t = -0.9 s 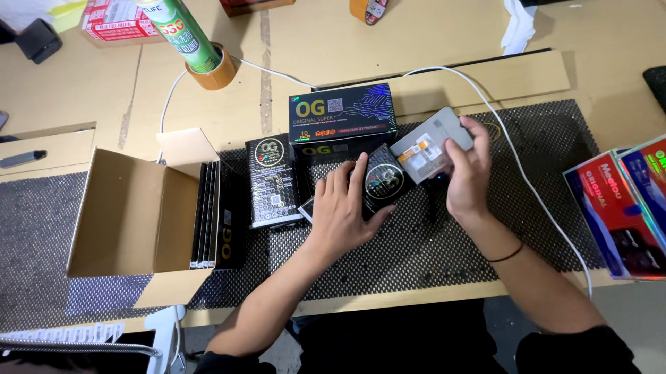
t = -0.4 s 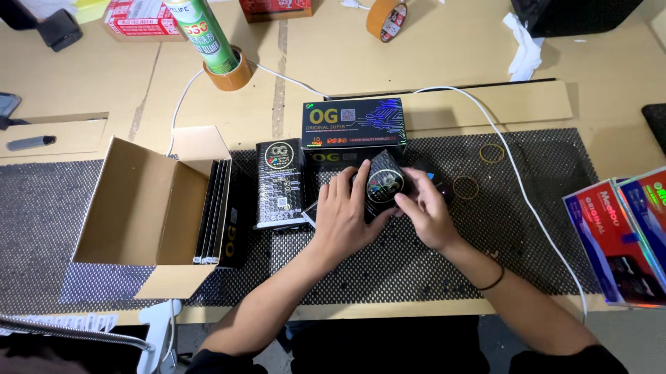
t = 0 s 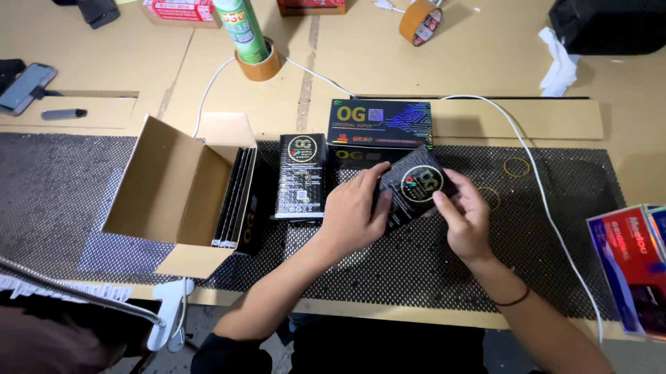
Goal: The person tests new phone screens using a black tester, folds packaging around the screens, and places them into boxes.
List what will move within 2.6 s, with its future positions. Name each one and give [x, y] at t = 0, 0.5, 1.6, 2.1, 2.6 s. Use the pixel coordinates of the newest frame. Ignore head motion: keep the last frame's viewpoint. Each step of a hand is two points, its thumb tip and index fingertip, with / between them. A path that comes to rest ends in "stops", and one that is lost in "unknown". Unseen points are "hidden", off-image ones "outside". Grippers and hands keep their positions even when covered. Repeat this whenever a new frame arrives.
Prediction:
black OG packaging sleeve: [410, 189] [218, 131] hidden hidden hidden
black OG packaging sleeve: [302, 175] [302, 175] [305, 166] [309, 147] [405, 198]
left hand: [389, 194]/[388, 163] [199, 178]/[194, 161] [337, 173]/[297, 145] [339, 164]/[299, 131] [412, 220]/[409, 169]
right hand: [439, 196]/[442, 173] [456, 193]/[456, 175] [449, 200]/[442, 191] [453, 192]/[444, 183] [444, 191]/[435, 183]

